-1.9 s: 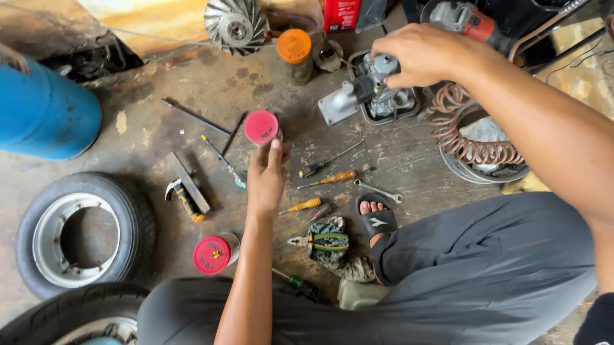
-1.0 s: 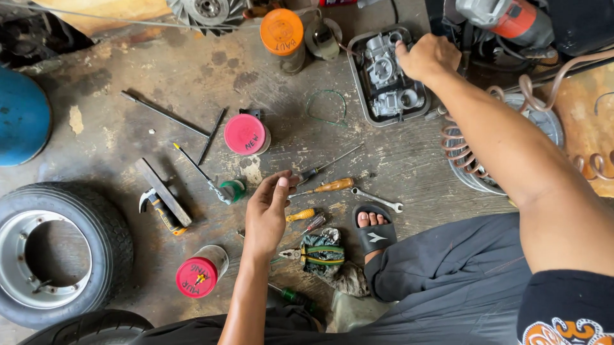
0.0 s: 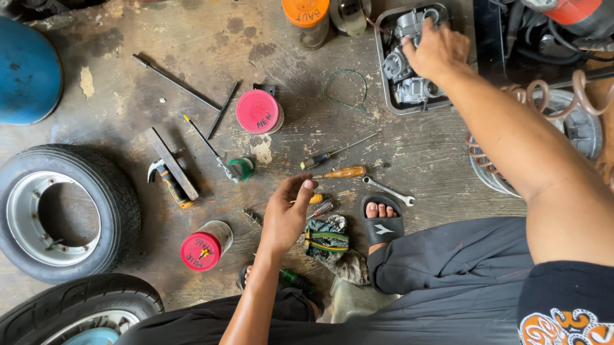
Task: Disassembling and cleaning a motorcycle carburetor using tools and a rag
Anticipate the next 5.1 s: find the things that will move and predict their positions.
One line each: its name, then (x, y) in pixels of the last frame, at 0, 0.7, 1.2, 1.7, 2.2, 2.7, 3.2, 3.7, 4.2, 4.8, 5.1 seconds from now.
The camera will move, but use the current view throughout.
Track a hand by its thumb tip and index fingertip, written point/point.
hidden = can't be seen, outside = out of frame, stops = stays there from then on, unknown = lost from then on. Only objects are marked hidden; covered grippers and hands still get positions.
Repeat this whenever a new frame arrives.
silver carburetor with intake manifold: (403, 50) (363, 20) stops
pink lid marked NEW: (257, 111) (257, 111) (253, 106) (265, 121) (277, 129) (272, 119) (228, 96) (236, 100) (239, 101) (242, 101) (253, 108)
clear plastic parts jar: (268, 118) (268, 118) (263, 110) (274, 122) (284, 130) (286, 121) (272, 124) (270, 118) (268, 119) (274, 117) (276, 123)
small black plastic part: (265, 88) (265, 88) (253, 77) (275, 85) (293, 93) (300, 85) (284, 98) (272, 116) (269, 117) (271, 119) hidden
left hand: (310, 185)/(310, 178) (269, 135)/(231, 94) (265, 132)/(244, 93) (264, 145)/(264, 104) (277, 156)/(278, 111) (294, 130)/(258, 120) (245, 96)/(222, 100) (254, 101)/(226, 100) (258, 104)/(226, 97) (262, 106)/(227, 96) (275, 117)/(239, 101)
right hand: (406, 37)/(430, 26) (292, 87)/(291, 79) (260, 86)/(263, 75) (276, 94)/(279, 96) (292, 100)/(292, 104) (292, 88)/(294, 95) (285, 103)/(289, 96) (274, 118)/(279, 115) (275, 128)/(277, 122) (281, 128)/(275, 117) (286, 120)/(282, 113)

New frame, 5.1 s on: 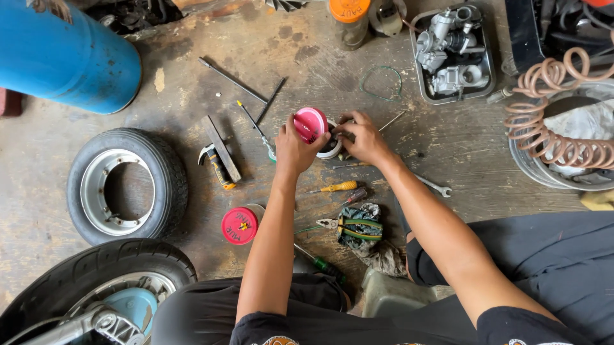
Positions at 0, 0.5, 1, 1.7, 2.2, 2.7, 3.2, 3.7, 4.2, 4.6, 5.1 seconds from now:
pink lid marked NEW: (309, 125) (327, 141) (332, 142) (333, 147) (334, 144) (326, 152) stops
clear plastic parts jar: (329, 142) (339, 149) (339, 151) (341, 154) (339, 151) (329, 158) stops
pliers with green and yellow handles: (349, 227) (349, 227) (349, 227) (349, 227) (349, 227) (349, 227) (349, 227) (352, 246) (352, 233) (368, 189) (375, 175)
green-handled screwdriver: (319, 263) (319, 263) (319, 263) (319, 263) (319, 263) (319, 263) (319, 263) (321, 270) (330, 261) (333, 220) (334, 197)
left hand: (330, 136)/(293, 116) (339, 161)/(313, 126) (343, 155)/(316, 123) (335, 170)/(321, 129) (335, 168)/(323, 126) (319, 168)/(302, 142) (306, 208)/(302, 207) (333, 259)/(331, 259) (341, 251)/(346, 249) (343, 226)/(350, 221) (348, 209)/(352, 207)
right hand: (340, 140)/(337, 132) (336, 167)/(343, 123) (333, 169)/(339, 132) (333, 169)/(336, 136) (328, 166)/(337, 134) (343, 162)/(348, 151) (360, 203)/(354, 203) (355, 250)/(346, 227) (355, 241)/(352, 219) (360, 182)/(363, 172) (369, 187)/(381, 171)

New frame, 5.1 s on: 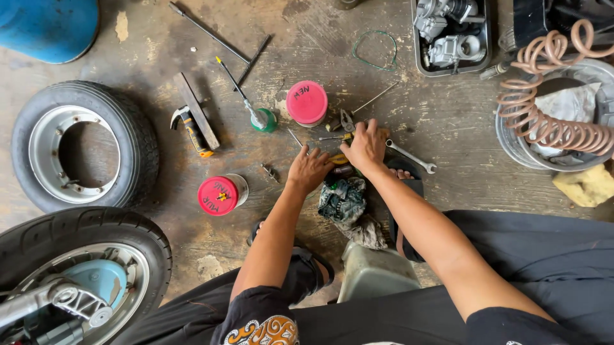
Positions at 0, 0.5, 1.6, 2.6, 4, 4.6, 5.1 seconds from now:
silver carburetor with intake manifold: (435, 17) (435, 17) (435, 17) outside (291, 159) (279, 168) (278, 169)
pliers with green and yellow handles: (352, 132) (361, 159) stops
green-handled screwdriver: (309, 153) (184, 269) stops
yellow-knobbed screw with spring: (222, 196) (216, 190) (423, 108) (557, 85) (337, 181) (334, 177) (328, 178)
left hand: (323, 168)/(327, 166) (210, 175)/(202, 169) (416, 106)/(414, 106) (461, 36)/(446, 8) (306, 180)/(283, 159) (314, 194)/(275, 168) (316, 195)/(274, 170)
right hand: (345, 146)/(359, 131) (256, 166)/(253, 161) (439, 117)/(436, 112) (569, 77)/(546, 67) (337, 190)/(332, 177) (332, 182)/(327, 175) (329, 181)/(315, 173)

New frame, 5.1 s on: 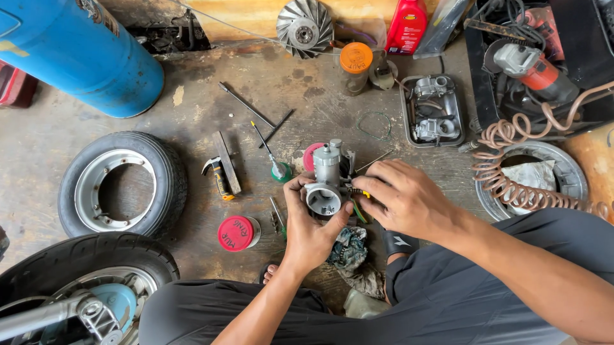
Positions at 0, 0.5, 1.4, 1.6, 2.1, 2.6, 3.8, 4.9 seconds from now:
right hand: (360, 195)/(352, 185) (365, 197)/(365, 181) (365, 196)/(363, 184) (364, 193)/(365, 190) (362, 205)/(370, 184) (361, 200)/(377, 192) (353, 193)/(359, 191) (359, 192)/(362, 190)

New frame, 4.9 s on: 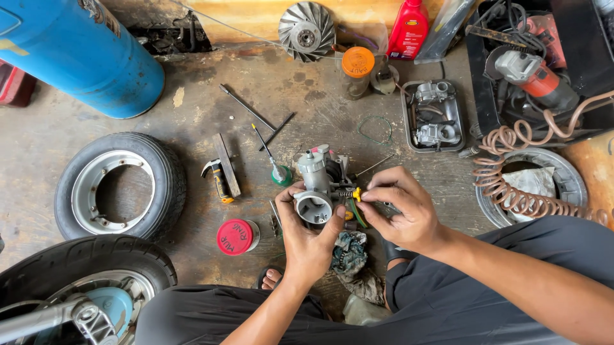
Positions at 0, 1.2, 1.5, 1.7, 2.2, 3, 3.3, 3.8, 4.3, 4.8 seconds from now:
silver carburetor with intake manifold: (319, 182) (322, 186) (325, 192) (327, 194) (333, 198) (326, 192) (324, 191) (321, 189) (321, 186) (319, 184)
yellow-knobbed screw with spring: (351, 194) (355, 201) (356, 213) (357, 220) (355, 232) (354, 216) (352, 214) (354, 208) (356, 195) (355, 194)
left hand: (344, 210)/(303, 193) (343, 217)/(304, 198) (344, 231)/(303, 205) (338, 237)/(307, 202) (335, 245)/(310, 200) (319, 224)/(303, 197) (317, 222)/(301, 198) (330, 223)/(303, 201) (351, 218)/(303, 207) (350, 216)/(303, 205)
right hand: (361, 199)/(363, 197) (360, 207)/(365, 204) (363, 223)/(362, 222) (358, 229)/(370, 225) (361, 243)/(365, 240) (358, 225)/(360, 223) (356, 222)/(358, 220) (359, 215)/(362, 214) (361, 200)/(369, 202) (356, 205)/(365, 204)

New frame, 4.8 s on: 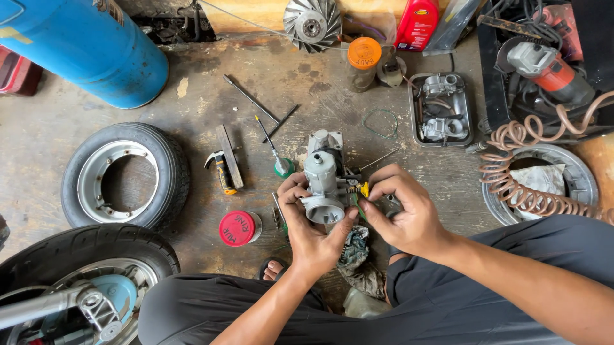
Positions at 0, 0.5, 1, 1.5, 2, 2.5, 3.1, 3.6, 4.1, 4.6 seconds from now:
right hand: (360, 200)/(370, 199) (362, 196)/(365, 180) (363, 200)/(367, 184) (369, 199)/(370, 196) (361, 202)/(369, 182) (375, 183)/(374, 211) (367, 193)/(363, 189) (364, 203)/(368, 186) (380, 180)/(383, 213) (367, 201)/(366, 188)

